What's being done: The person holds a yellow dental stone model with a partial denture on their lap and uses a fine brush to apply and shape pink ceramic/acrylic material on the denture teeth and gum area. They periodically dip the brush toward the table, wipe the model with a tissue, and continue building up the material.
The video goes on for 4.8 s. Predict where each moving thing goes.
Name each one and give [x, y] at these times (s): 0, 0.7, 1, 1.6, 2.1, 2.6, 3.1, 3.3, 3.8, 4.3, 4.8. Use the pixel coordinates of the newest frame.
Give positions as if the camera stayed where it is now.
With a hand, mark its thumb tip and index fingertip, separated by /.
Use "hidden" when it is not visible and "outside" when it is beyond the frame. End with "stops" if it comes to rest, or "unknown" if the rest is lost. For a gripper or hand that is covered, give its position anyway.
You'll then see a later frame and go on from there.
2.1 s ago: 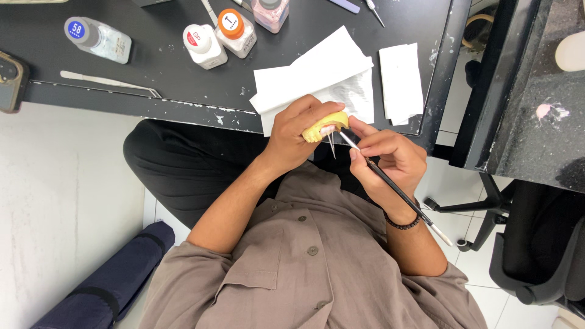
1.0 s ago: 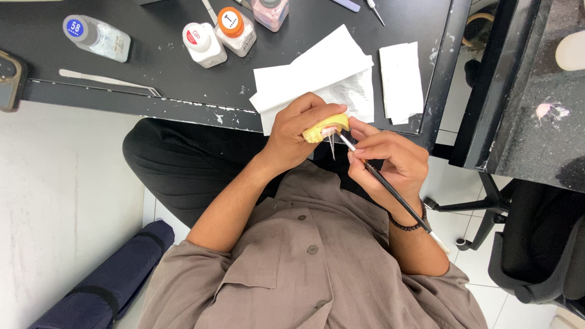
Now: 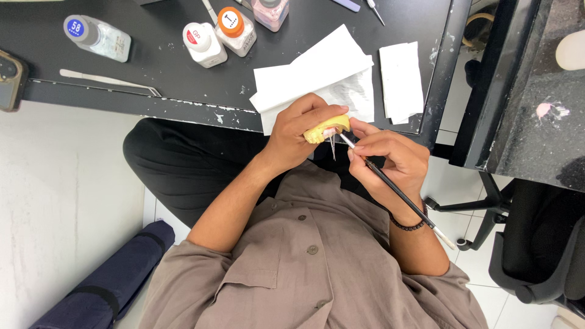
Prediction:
yellow dental stone model: [326, 129] [326, 127] [326, 127] [326, 128] [327, 129] [327, 128] [327, 129] [326, 129] [326, 127] [326, 126] [318, 113]
fine black-handled brush: [396, 189] [398, 189] [398, 189] [400, 189] [402, 189] [401, 188] [400, 190] [400, 190] [399, 189] [404, 184] [395, 167]
left hand: [338, 131]/[346, 107] [338, 128]/[346, 103] [340, 129]/[347, 105] [339, 128]/[346, 105] [338, 129]/[346, 104] [339, 129]/[347, 105] [339, 129]/[346, 105] [339, 130]/[346, 106] [340, 128]/[346, 103] [333, 129]/[344, 102] [330, 123]/[334, 93]
right hand: [352, 149]/[358, 148] [348, 143]/[360, 148] [346, 143]/[359, 146] [348, 142]/[360, 146] [348, 141]/[359, 145] [350, 140]/[361, 145] [347, 143]/[360, 148] [348, 144]/[361, 147] [348, 142]/[361, 147] [352, 139]/[363, 143] [358, 132]/[366, 128]

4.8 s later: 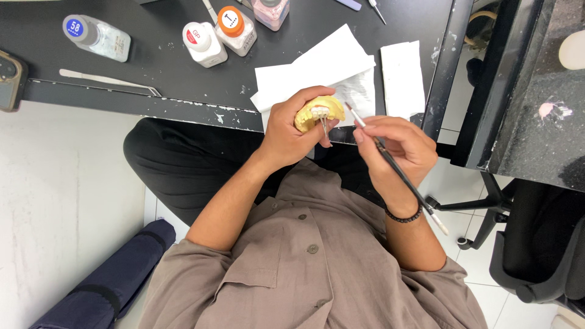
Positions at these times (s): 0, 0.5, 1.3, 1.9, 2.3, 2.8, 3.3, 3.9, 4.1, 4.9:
yellow dental stone model: [319, 112] [311, 102] [309, 99] [319, 114] [321, 120] [317, 119] [313, 117] [305, 105] [305, 96] [312, 106]
fine black-handled brush: [396, 167] [405, 165] [544, 186] [400, 161] [410, 180] [550, 175] [522, 164] [497, 154] [490, 152] [444, 134]
left hand: [331, 123]/[335, 92] [327, 111]/[320, 80] [324, 107]/[320, 77] [327, 119]/[333, 92] [333, 125]/[338, 99] [324, 123]/[333, 99] [324, 122]/[329, 99] [323, 112]/[320, 83] [322, 106]/[319, 77] [326, 112]/[327, 86]
right hand: [358, 132]/[368, 128] [371, 127]/[385, 125] [538, 142]/[538, 146] [355, 125]/[358, 121] [354, 134]/[365, 141] [515, 122]/[510, 132] outside outside [480, 131]/[486, 129] [446, 131]/[438, 121]

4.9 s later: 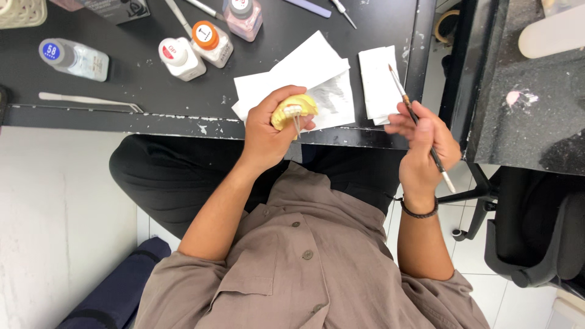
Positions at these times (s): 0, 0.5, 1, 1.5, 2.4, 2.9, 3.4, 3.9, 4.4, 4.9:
yellow dental stone model: [293, 111] [302, 121] [303, 123] [304, 124] stops
fine black-handled brush: [421, 128] [397, 154] [392, 165] [386, 172] [389, 173] [389, 172] [389, 172] [393, 173] [380, 173] [377, 182]
left hand: [308, 116]/[306, 91] [312, 126]/[314, 100] [315, 126]/[316, 102] [313, 127]/[317, 104] [315, 127]/[318, 104] stops
right hand: [423, 126]/[415, 116] [349, 135]/[354, 135] [333, 134]/[343, 135] [328, 136]/[337, 138] [329, 138]/[339, 139] [331, 137]/[339, 138] [329, 138]/[340, 140] [332, 138]/[341, 139] [330, 137]/[336, 133] [328, 145]/[338, 145]

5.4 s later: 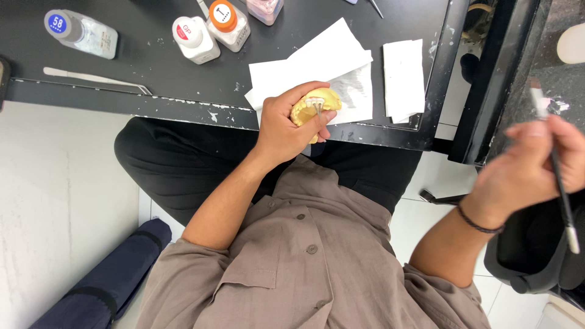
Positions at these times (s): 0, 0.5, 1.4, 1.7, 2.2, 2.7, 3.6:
yellow dental stone model: [315, 105] [307, 111] [309, 111] [309, 112] [319, 118] [322, 121] [323, 121]
fine black-handled brush: [555, 164] outside outside outside [420, 185] [383, 185] [386, 189]
left hand: [332, 116]/[332, 89] [323, 118]/[324, 93] [325, 118]/[324, 93] [325, 118]/[326, 93] [328, 128]/[333, 97] [333, 129]/[339, 97] [333, 128]/[339, 97]
right hand: [541, 123]/[551, 121] outside outside/[575, 133] outside/[580, 134] [389, 150]/[397, 144] [339, 144]/[350, 141] [342, 147]/[355, 148]

